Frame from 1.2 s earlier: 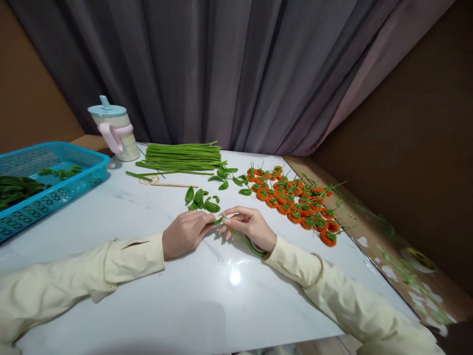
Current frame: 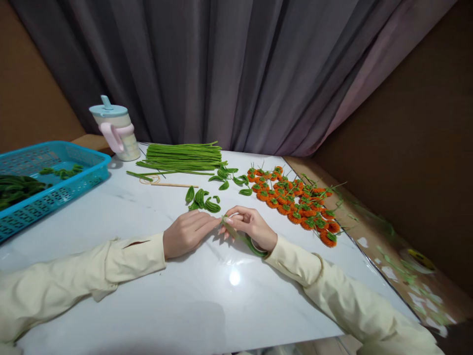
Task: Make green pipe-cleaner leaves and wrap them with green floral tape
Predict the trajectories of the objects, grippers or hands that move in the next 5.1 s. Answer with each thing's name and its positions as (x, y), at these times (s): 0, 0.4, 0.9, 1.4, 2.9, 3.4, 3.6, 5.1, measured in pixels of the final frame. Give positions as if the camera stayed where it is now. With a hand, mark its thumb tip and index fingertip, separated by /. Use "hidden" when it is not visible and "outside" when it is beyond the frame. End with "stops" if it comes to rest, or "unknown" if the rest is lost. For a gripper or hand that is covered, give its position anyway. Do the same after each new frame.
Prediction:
left hand: (212, 229)/(223, 223) (214, 229)/(224, 221) (212, 229)/(225, 224) (211, 231)/(225, 227) (214, 231)/(221, 226) (215, 232)/(222, 227) (216, 233)/(222, 228) (221, 220)/(221, 219)

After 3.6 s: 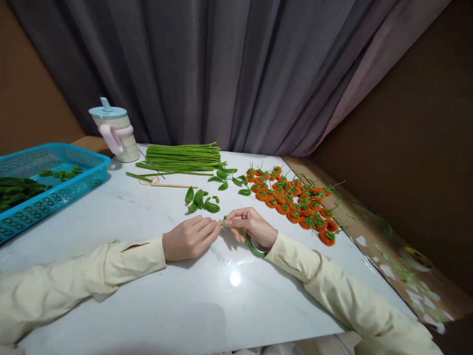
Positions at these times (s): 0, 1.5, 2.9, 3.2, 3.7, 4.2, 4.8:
green pipe-cleaner leaf: (222, 222) (220, 219) (213, 228) (212, 231) (207, 235) (212, 229) (203, 235)
left hand: (215, 233)/(221, 228) (220, 220)/(220, 219) (218, 224)/(220, 223) (216, 226)/(217, 226) (214, 232)/(217, 229) (224, 228)/(224, 227) (221, 237)/(217, 244)
right hand: (225, 222)/(227, 225) (225, 220)/(221, 227) (225, 229)/(223, 228) (224, 229)/(221, 232) (234, 234)/(220, 229) (230, 225)/(223, 225) (230, 235)/(220, 235)

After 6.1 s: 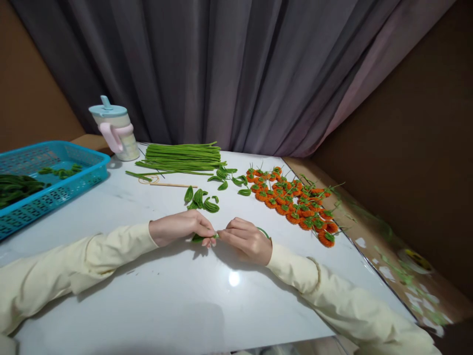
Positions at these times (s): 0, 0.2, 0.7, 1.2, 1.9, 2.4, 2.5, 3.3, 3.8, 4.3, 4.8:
green pipe-cleaner leaf: (200, 238) (201, 237) (215, 231) (197, 243) (205, 224) (210, 213) (211, 211) (202, 218) (206, 213) (210, 208) (208, 212)
left hand: (220, 234)/(206, 246) (220, 233)/(211, 248) (209, 227)/(214, 235) (215, 242)/(211, 248) (217, 207)/(214, 207) (208, 202)/(210, 212) (206, 203)/(210, 213) (213, 218)/(204, 227) (217, 214)/(206, 220) (214, 217)/(215, 211) (202, 211)/(205, 221)
right hand: (228, 238)/(216, 238) (226, 241)/(216, 238) (218, 233)/(215, 234) (220, 239)/(214, 241) (215, 211)/(213, 212) (217, 211)/(217, 214) (216, 213)/(216, 214) (213, 222)/(209, 223) (214, 218)/(212, 221) (215, 216)/(215, 222) (213, 220)/(213, 223)

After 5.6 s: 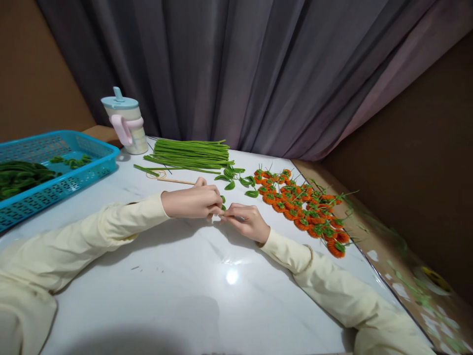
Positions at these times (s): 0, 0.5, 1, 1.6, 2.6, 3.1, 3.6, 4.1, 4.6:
green pipe-cleaner leaf: (208, 218) (202, 220) (204, 220) (207, 223) (209, 234) (210, 240) (210, 242) (211, 246) (205, 254)
left hand: (222, 209)/(212, 217) (217, 225)/(212, 228) (225, 221)/(214, 220) (233, 220)/(220, 221) (231, 230)/(221, 236) (235, 236)/(225, 244) (235, 242)/(224, 251) (234, 247)/(226, 259) (229, 257)/(215, 268)
right hand: (224, 216)/(219, 219) (222, 225)/(217, 227) (222, 219)/(219, 218) (224, 219)/(222, 226) (229, 235)/(230, 239) (233, 241)/(234, 246) (237, 245)/(232, 249) (239, 249)/(238, 254) (261, 244)/(262, 251)

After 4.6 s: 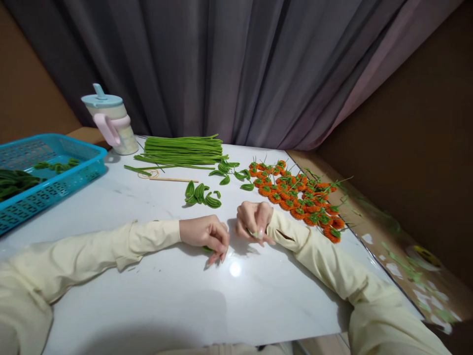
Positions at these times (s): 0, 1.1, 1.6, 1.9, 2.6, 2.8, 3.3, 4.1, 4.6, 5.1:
green pipe-cleaner leaf: (209, 249) (223, 211) (226, 214) (219, 204) (199, 200) (198, 202) (200, 203) (227, 207) (219, 204) (217, 206)
roll of green floral tape: hidden (259, 231) (256, 230) (248, 227) stops
left hand: (233, 250)/(220, 262) (233, 196)/(234, 207) (225, 205)/(223, 211) (215, 199)/(205, 207) (216, 197)/(206, 203) (221, 194)/(211, 204) (224, 198)/(208, 206) (223, 200)/(215, 207) (222, 206)/(212, 214) (222, 212)/(210, 220)
right hand: (263, 235)/(264, 241) (232, 213)/(214, 204) (231, 214)/(228, 205) (226, 202)/(233, 196) (234, 201)/(235, 203) (236, 199)/(236, 202) (236, 198)/(236, 196) (226, 209)/(220, 210) (233, 209)/(222, 212) (230, 213)/(220, 214)

